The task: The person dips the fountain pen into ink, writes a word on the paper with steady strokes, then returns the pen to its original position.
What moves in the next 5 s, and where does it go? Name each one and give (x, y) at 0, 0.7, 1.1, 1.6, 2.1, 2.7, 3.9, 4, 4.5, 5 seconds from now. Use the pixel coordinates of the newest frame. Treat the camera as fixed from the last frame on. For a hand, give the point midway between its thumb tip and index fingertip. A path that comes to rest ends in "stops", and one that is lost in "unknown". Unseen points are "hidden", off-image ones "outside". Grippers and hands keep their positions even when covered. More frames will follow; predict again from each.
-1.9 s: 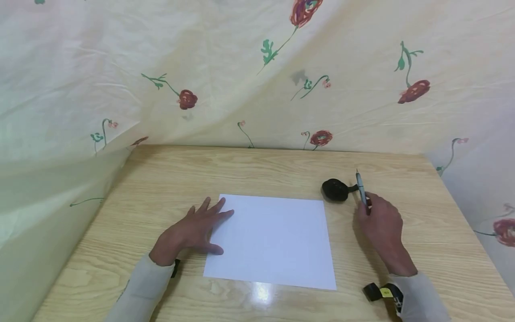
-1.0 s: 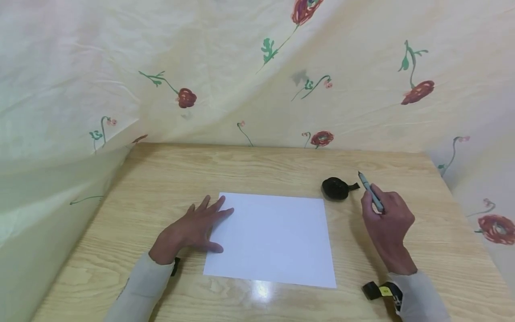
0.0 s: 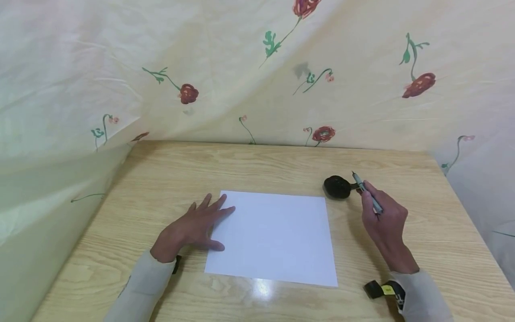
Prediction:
gray fountain pen: (367, 192) (368, 201) (372, 200) (371, 208) (369, 206) (368, 208) (355, 197) stops
right hand: (374, 188) (373, 194) (376, 188) (367, 192) (367, 190) (365, 191) (350, 191) (350, 191) (350, 192) (349, 187)

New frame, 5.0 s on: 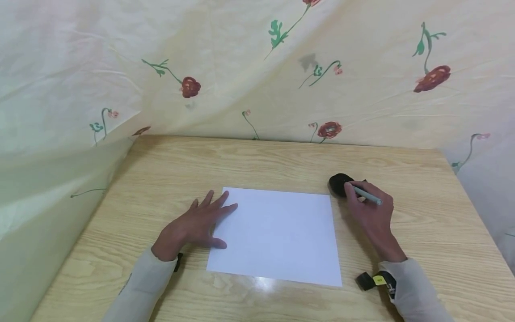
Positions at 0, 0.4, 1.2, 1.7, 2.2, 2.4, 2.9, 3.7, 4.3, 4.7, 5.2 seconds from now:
gray fountain pen: (365, 194) (357, 197) (287, 193) (251, 198) (250, 200) (248, 202) (248, 204) (251, 202) (253, 203) (257, 203) (263, 204)
right hand: (356, 185) (350, 183) (280, 184) (246, 194) (246, 201) (245, 203) (245, 205) (247, 204) (250, 204) (254, 205) (258, 204)

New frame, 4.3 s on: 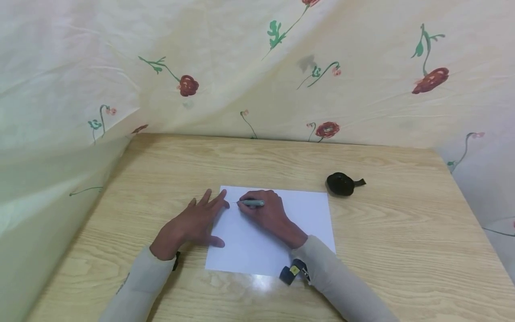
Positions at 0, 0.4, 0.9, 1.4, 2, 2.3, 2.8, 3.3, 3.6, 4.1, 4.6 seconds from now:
gray fountain pen: (251, 202) (255, 203) (261, 204) (264, 203) (267, 202) (270, 202) (274, 202) (277, 201) (277, 202) (289, 204) (293, 204)
right hand: (248, 203) (252, 204) (256, 204) (258, 204) (262, 203) (264, 202) (268, 202) (271, 202) (270, 202) (282, 203) (287, 204)

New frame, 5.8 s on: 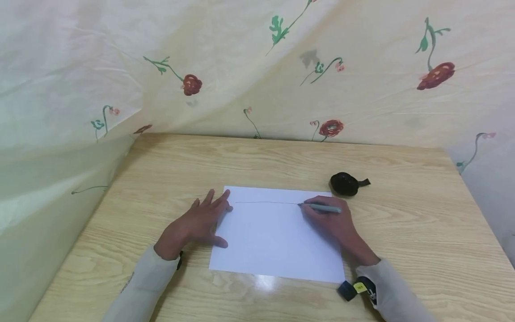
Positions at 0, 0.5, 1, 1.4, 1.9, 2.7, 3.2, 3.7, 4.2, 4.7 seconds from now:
gray fountain pen: (320, 207) (332, 210) (331, 209) (322, 203) (289, 197) (288, 197) (288, 198) stops
right hand: (313, 206) (322, 208) (323, 207) (313, 199) (284, 194) (283, 195) (283, 195) (282, 196) stops

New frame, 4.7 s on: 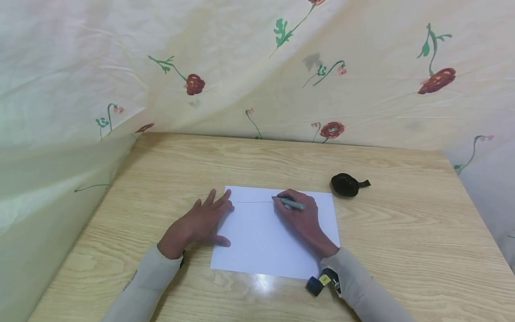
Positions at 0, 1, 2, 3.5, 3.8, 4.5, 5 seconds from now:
gray fountain pen: (289, 202) (286, 211) (285, 216) (270, 230) (266, 233) (263, 237) hidden
right hand: (284, 200) (281, 208) (279, 214) (264, 228) (260, 231) (256, 235) unknown

